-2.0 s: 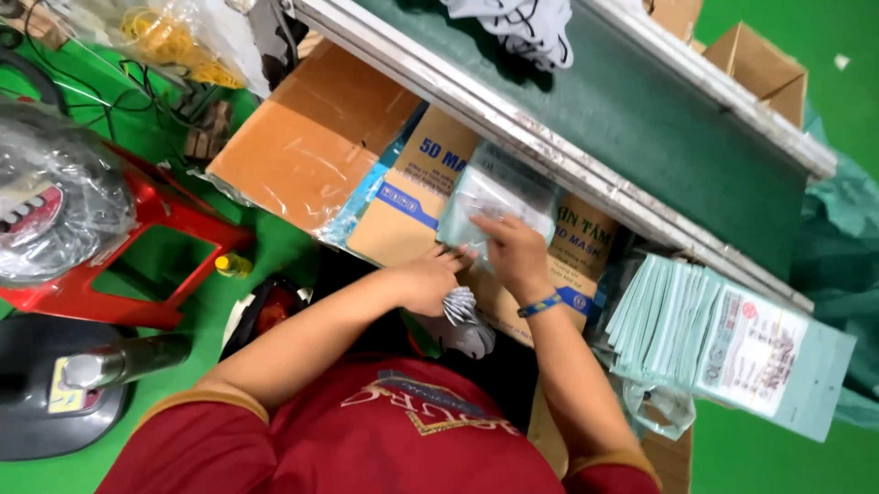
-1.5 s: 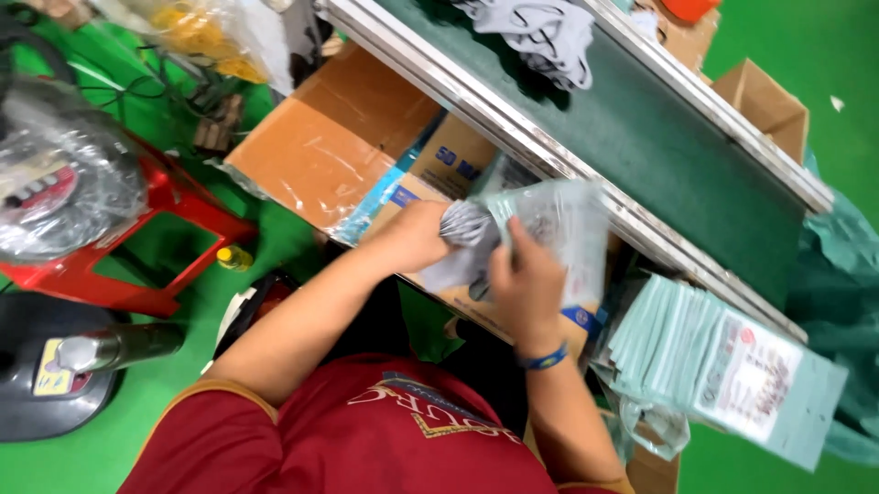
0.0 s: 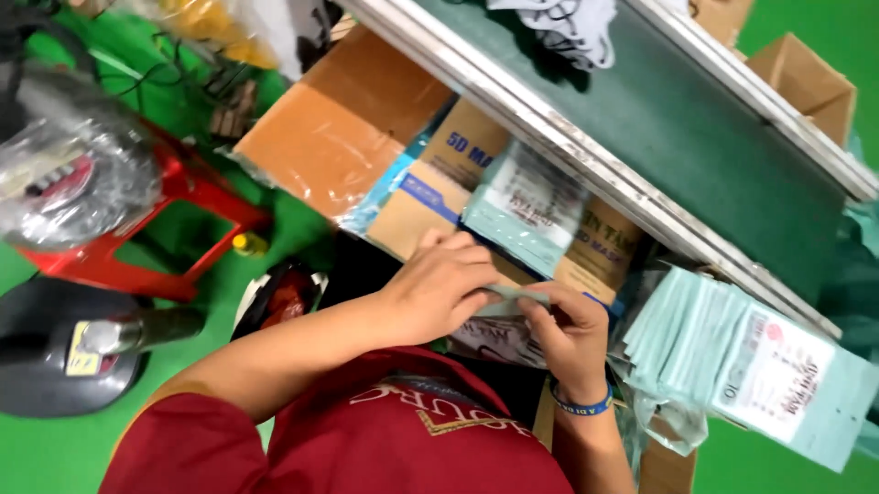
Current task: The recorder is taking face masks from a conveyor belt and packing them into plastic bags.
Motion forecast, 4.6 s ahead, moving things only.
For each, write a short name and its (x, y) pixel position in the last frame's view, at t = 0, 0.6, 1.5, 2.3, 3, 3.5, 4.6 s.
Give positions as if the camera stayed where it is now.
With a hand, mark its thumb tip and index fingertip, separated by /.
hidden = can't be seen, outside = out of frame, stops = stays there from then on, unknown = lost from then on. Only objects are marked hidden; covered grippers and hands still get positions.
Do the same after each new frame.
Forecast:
stack of grey face masks: (492, 340) (504, 343) (498, 328) (512, 338) (797, 270) hidden hidden
mint-green plastic mask bag: (497, 327) (511, 326) (507, 315) (519, 324) (818, 245) hidden hidden
stack of grey face masks: (570, 27) (570, 27) (570, 27) (570, 27) (587, 9) (667, 87) (413, 178)
left hand: (486, 303)/(496, 290) (472, 295)/(462, 285) (481, 305)/(494, 297) (491, 300)/(487, 289) (566, 107)/(590, 39) (637, 130)/(622, 117) (406, 197)/(413, 143)
right hand: (526, 302)/(526, 297) (579, 291)/(572, 293) (517, 300)/(517, 291) (563, 304)/(561, 301) outside (552, 175)/(634, 108) (415, 215)/(420, 176)

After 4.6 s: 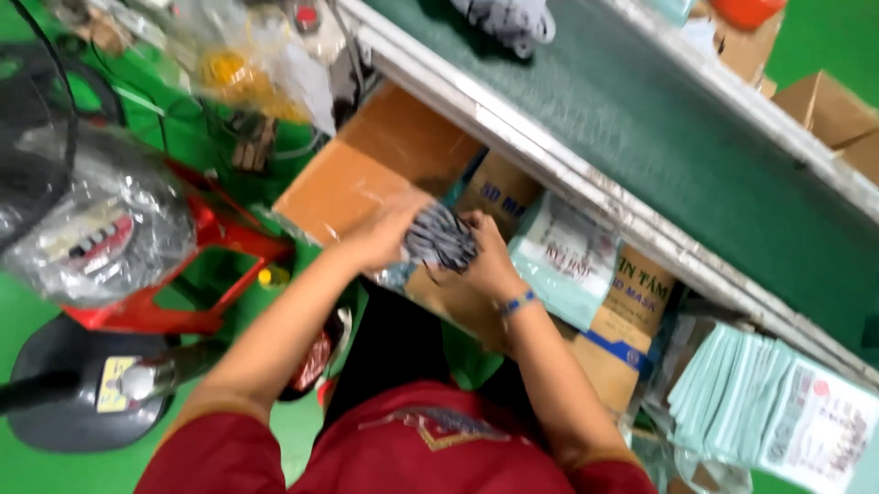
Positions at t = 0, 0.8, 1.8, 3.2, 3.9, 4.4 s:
stack of grey face masks: (439, 239) (519, 360) (524, 331) (565, 481) (585, 462) (560, 448)
mint-green plastic mask bag: (566, 258) (560, 259) (579, 303) (546, 430) (573, 413) (553, 400)
left hand: (431, 254)/(439, 203) (479, 351)/(505, 306) (503, 313)/(507, 292) (541, 400)/(553, 338) (528, 391)/(525, 365) (545, 375)/(545, 341)
right hand: (439, 267)/(444, 229) (545, 312)/(542, 300) (580, 296)/(575, 280) (562, 390)/(563, 376) (622, 394)/(620, 383) (574, 374)/(575, 368)

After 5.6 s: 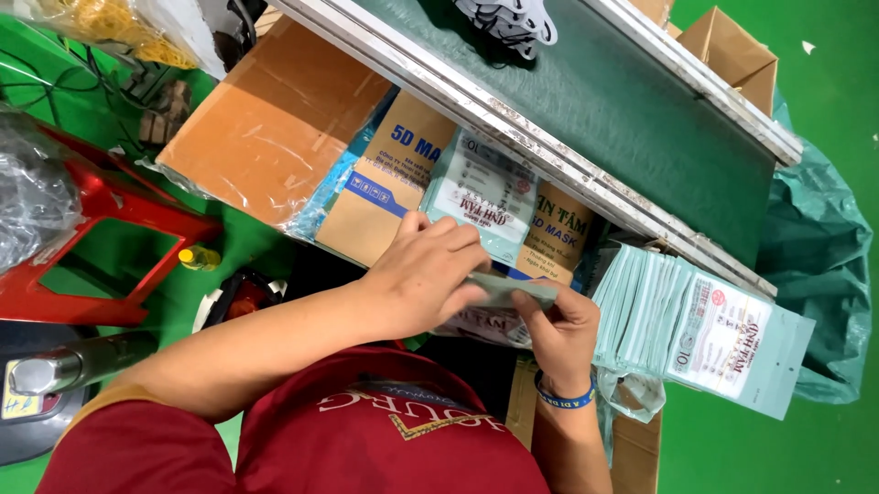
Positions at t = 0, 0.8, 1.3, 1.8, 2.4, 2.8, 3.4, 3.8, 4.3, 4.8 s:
stack of grey face masks: (483, 324) (487, 315) (513, 275) (731, 217) hidden hidden hidden hidden hidden hidden
mint-green plastic mask bag: (494, 306) (501, 301) (528, 262) (768, 194) hidden hidden hidden hidden hidden hidden
stack of grey face masks: (511, 23) (511, 23) (511, 23) outside (609, 54) (422, 134) (373, 166) (398, 246) (454, 320) (456, 253)
mint-green plastic mask bag: (483, 195) (483, 195) (483, 195) (483, 195) (483, 195) (483, 195) (483, 195) (483, 195) (500, 196) (497, 233)
left hand: (480, 297)/(483, 272) (474, 271)/(471, 258) (501, 246)/(500, 236) (516, 84)/(528, 46) (580, 91)/(563, 85) (403, 196)/(421, 82) (362, 202)/(361, 150) (359, 276)/(377, 230) (433, 312)/(446, 285) (434, 253)/(447, 230)
right hand: (517, 295)/(518, 293) (541, 284)/(545, 268) (546, 262)/(543, 246) (857, 217)/(839, 231) (516, 141)/(584, 76) (424, 176)/(450, 133) (381, 209)/(388, 176) (431, 262)/(423, 243) (485, 251)/(488, 244) (495, 245)/(486, 226)

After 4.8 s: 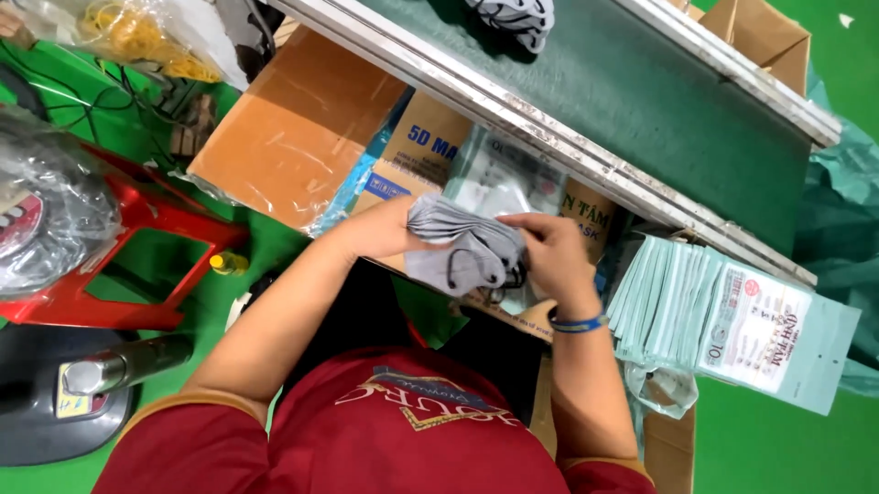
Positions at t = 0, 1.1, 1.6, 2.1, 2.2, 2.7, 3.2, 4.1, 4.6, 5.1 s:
stack of grey face masks: (464, 247) (501, 341) (489, 325) (490, 323) (492, 321) (501, 317) (491, 309) (811, 194) (860, 137) hidden
mint-green plastic mask bag: (505, 226) (501, 327) (497, 307) (500, 308) (502, 308) (511, 301) (501, 293) (837, 175) (866, 133) hidden
stack of grey face masks: (515, 19) (515, 19) (515, 19) (515, 19) (515, 19) (515, 19) (515, 19) outside (576, 32) (408, 170)
left hand: (447, 249)/(459, 226) (465, 316)/(466, 313) (481, 300)/(484, 286) (479, 300)/(489, 288) (473, 298)/(479, 280) (473, 272)/(468, 265) (498, 275)/(500, 226) (509, 45)/outside (554, 59)/(542, 46) (390, 203)/(407, 142)
right hand: (508, 240)/(498, 222) (499, 324)/(494, 303) (505, 303)/(502, 291) (512, 303)/(508, 288) (525, 301)/(521, 289) (569, 288)/(567, 278) (552, 270)/(546, 261) outside (485, 116)/(543, 44) (418, 201)/(423, 152)

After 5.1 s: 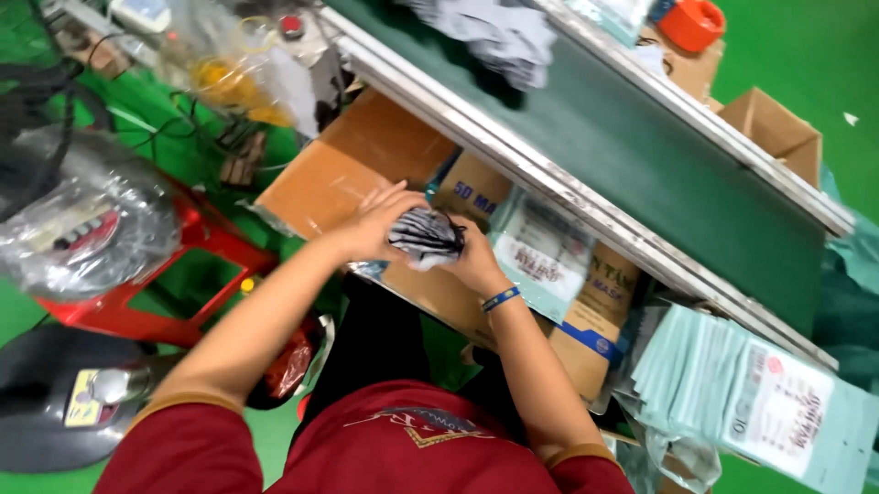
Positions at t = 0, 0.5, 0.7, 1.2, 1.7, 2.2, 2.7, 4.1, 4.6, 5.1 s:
stack of grey face masks: (426, 237) (421, 249) (439, 241) (466, 323) (488, 350) (488, 307) (519, 293) (518, 404) (534, 409) (528, 394)
mint-green plastic mask bag: (541, 255) (541, 255) (541, 255) (528, 244) (540, 274) (591, 309) (571, 299) (519, 388) (538, 392) (535, 379)
left hand: (405, 263)/(425, 207) (400, 257)/(411, 217) (402, 293)/(407, 221) (447, 324)/(464, 289) (462, 346)/(478, 327) (463, 296)/(492, 275) (487, 318)/(496, 304) (510, 358)/(512, 346) (495, 351)/(488, 341) (501, 342)/(509, 327)
right hand: (432, 263)/(440, 217) (425, 273)/(439, 236) (436, 272)/(439, 252) (516, 302)/(517, 292) (525, 277)/(512, 267) (538, 299)/(544, 274) (495, 330)/(515, 288) (536, 359)/(536, 352) (594, 354)/(596, 349) (580, 344)/(582, 338)

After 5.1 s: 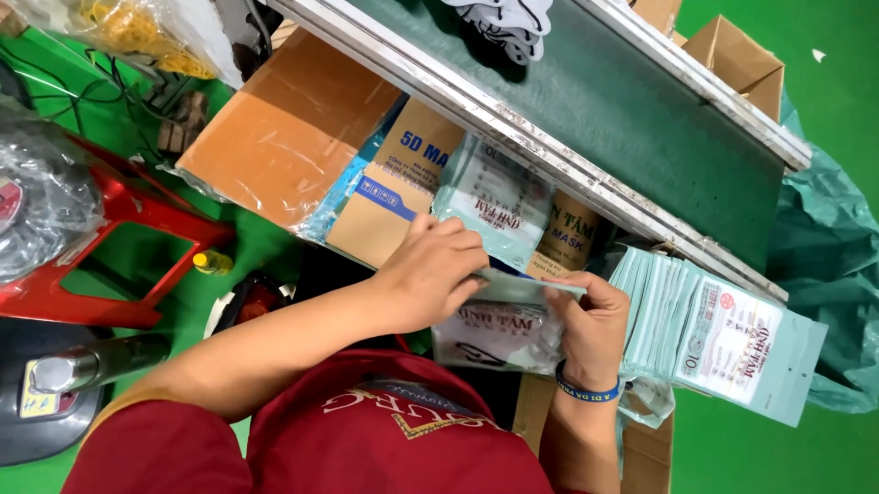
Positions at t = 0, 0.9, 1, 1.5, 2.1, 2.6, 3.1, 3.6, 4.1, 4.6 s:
stack of grey face masks: (494, 336) (495, 308) (495, 308) (746, 228) (766, 180) hidden hidden hidden hidden hidden
mint-green plastic mask bag: (501, 321) (509, 295) (509, 294) (765, 202) (778, 176) hidden hidden hidden hidden hidden
stack of grey face masks: (505, 23) (505, 23) (505, 23) outside (591, 51) (390, 175) (387, 186) (397, 178) (447, 282) (456, 309)
left hand: (468, 290)/(476, 273) (492, 285)/(493, 263) (485, 275)/(485, 265) (492, 94)/(494, 61) (575, 110)/(560, 92) (375, 233)/(391, 156) (386, 224)/(391, 162) (375, 235)/(381, 150) (422, 285)/(441, 269) (438, 301)/(456, 296)
right hand: (549, 290)/(551, 283) (535, 288)/(537, 277) (532, 290)/(534, 272) (850, 199)/(840, 209) (511, 138)/(553, 94) (381, 217)/(402, 156) (394, 230)/(401, 182) (423, 214)/(417, 189) (483, 251)/(484, 242) (502, 230)/(490, 211)

